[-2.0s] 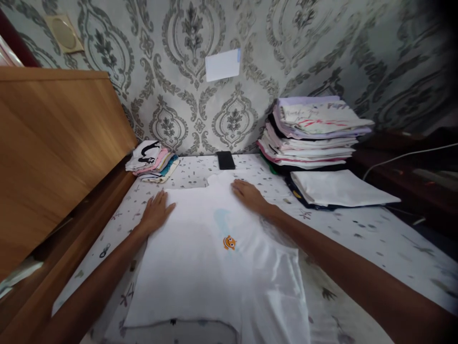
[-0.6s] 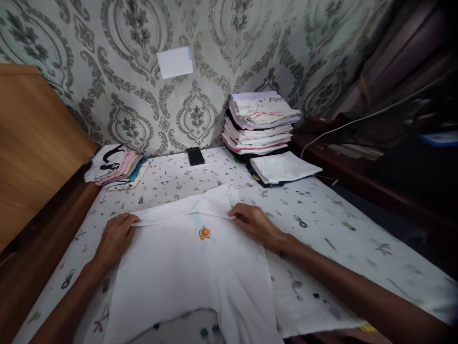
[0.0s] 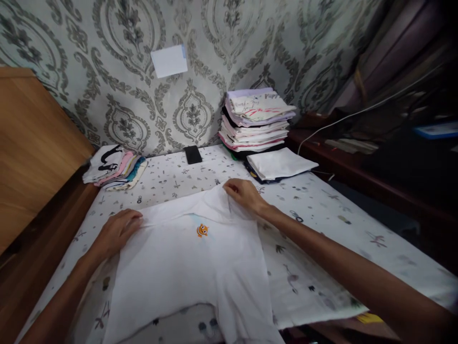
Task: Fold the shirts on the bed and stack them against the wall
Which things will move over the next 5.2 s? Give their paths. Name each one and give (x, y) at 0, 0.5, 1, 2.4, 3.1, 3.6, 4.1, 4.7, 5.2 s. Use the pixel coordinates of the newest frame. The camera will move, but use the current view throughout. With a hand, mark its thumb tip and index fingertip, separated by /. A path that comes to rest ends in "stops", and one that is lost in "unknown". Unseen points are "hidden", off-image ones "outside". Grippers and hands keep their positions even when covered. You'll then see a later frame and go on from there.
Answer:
white T-shirt with small orange cartoon print: (192, 253) (193, 253) (193, 254) (195, 250) (197, 252) (193, 252) (192, 254) (194, 253) (187, 229)
left hand: (142, 220)/(143, 220) (139, 215)/(140, 216) (136, 215)/(138, 216) (140, 218)/(145, 210) (147, 228)/(132, 214) (148, 227)/(131, 213) (128, 272)/(126, 244) (114, 321)/(128, 312) (126, 253)/(124, 257)
right hand: (226, 189)/(224, 194) (231, 185)/(229, 188) (215, 229)/(213, 233) (197, 205)/(195, 195) (202, 201)/(206, 188) (216, 194)/(221, 182) (250, 232)/(243, 216) (268, 321)/(250, 323) (216, 206)/(228, 214)

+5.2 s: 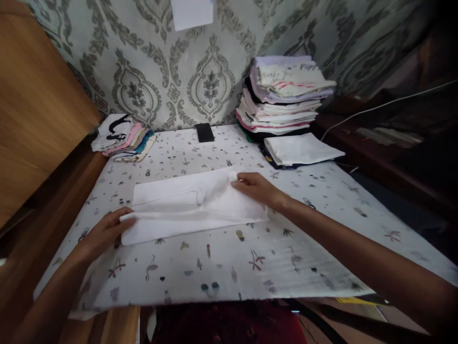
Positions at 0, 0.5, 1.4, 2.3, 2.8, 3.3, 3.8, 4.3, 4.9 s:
left hand: (138, 219)/(135, 222) (144, 216)/(141, 211) (218, 180)/(217, 180) (221, 174)/(219, 176) (227, 168)/(232, 171) (240, 172)/(243, 178) (239, 173)/(243, 177) (234, 191)/(237, 192) (225, 176)/(228, 172)
right hand: (229, 184)/(240, 193) (260, 185)/(253, 183) (280, 191)/(264, 194) (269, 210)/(259, 200) (268, 192)/(259, 192) (250, 170)/(242, 171) (246, 170)/(235, 160) (242, 176)/(233, 175) (239, 186)/(234, 179)

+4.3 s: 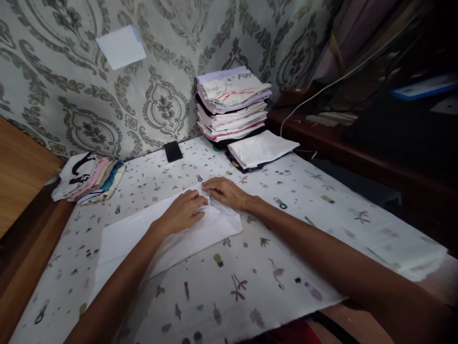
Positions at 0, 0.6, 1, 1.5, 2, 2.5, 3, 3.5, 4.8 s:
white T-shirt with small orange cartoon print: (172, 239) (173, 231) (174, 233) (174, 229) (169, 229) (164, 233) (163, 234) (168, 230) (169, 230)
left hand: (201, 210)/(205, 211) (189, 197)/(192, 192) (184, 197)/(190, 192) (192, 222)/(188, 203) (133, 226)/(133, 215) (95, 268)/(100, 265) (87, 258)/(95, 252) (122, 252)/(124, 235) (105, 228)/(107, 223)
right hand: (207, 192)/(200, 192) (207, 202)/(202, 196) (206, 202)/(202, 197) (197, 199)/(193, 192) (181, 216)/(179, 198) (183, 214)/(179, 202) (187, 207)/(184, 201) (193, 200)/(193, 203) (121, 298)/(125, 297)

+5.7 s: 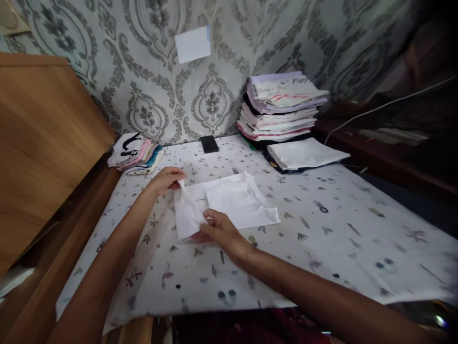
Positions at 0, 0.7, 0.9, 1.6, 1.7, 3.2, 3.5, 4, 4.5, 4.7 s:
left hand: (190, 177)/(185, 177) (191, 205)/(194, 207) (183, 244)/(189, 244) (171, 255)/(189, 238) (169, 254)/(185, 239) (174, 244)/(174, 247) (175, 241)/(178, 247) (175, 245)/(175, 251) (169, 241)/(177, 248) (173, 248)/(177, 250)
right hand: (197, 228)/(198, 223) (217, 222)/(212, 214) (210, 202)/(202, 194) (182, 203)/(182, 194) (182, 204)/(182, 195) (195, 235)/(196, 242) (196, 234)/(196, 240) (198, 235)/(198, 243) (196, 241)/(197, 247) (194, 237)/(192, 243)

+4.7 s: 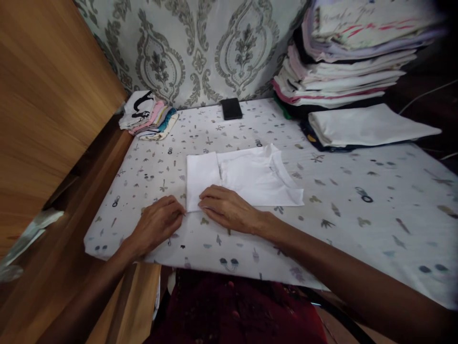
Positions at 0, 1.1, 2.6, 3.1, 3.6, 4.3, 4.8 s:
white T-shirt with small orange cartoon print: (240, 180) (240, 179) (270, 177) (290, 173) (283, 172) (280, 172) (275, 174)
left hand: (181, 214)/(185, 216) (192, 157)/(189, 158) (250, 154)/(234, 160) (289, 167)/(290, 161) (278, 201)/(285, 171) (291, 213)/(294, 187) (302, 218)/(304, 187)
right hand: (202, 207)/(200, 212) (195, 183)/(201, 166) (254, 142)/(233, 141) unknown

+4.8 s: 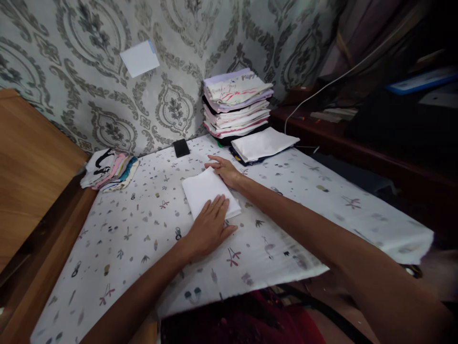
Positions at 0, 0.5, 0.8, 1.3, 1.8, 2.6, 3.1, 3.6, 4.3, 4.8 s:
white T-shirt with small orange cartoon print: (210, 196) (208, 198) (207, 200) (207, 199) (209, 199) (264, 137) (269, 136) (258, 141) stops
white shirt with bold black print: (99, 166) (99, 166) (99, 166) (99, 166) (99, 166) (99, 166) (99, 166) (101, 165) (139, 174) (188, 208)
left hand: (235, 226)/(231, 200) (210, 194)/(212, 185) (196, 194)/(191, 184) (219, 228)/(216, 206) (196, 204)/(192, 202) (242, 137)/(240, 132) (221, 161)/(220, 151) (105, 171)/(105, 169) (142, 186)/(145, 186) (164, 211)/(167, 209)
right hand: (212, 172)/(207, 157) (209, 177)/(200, 167) (200, 192)/(197, 184) (203, 183)/(199, 177) (207, 181)/(204, 172) (289, 136)/(290, 132) (241, 153)/(240, 145) (236, 154)/(235, 149) (194, 202)/(187, 191) (190, 197)/(191, 201)

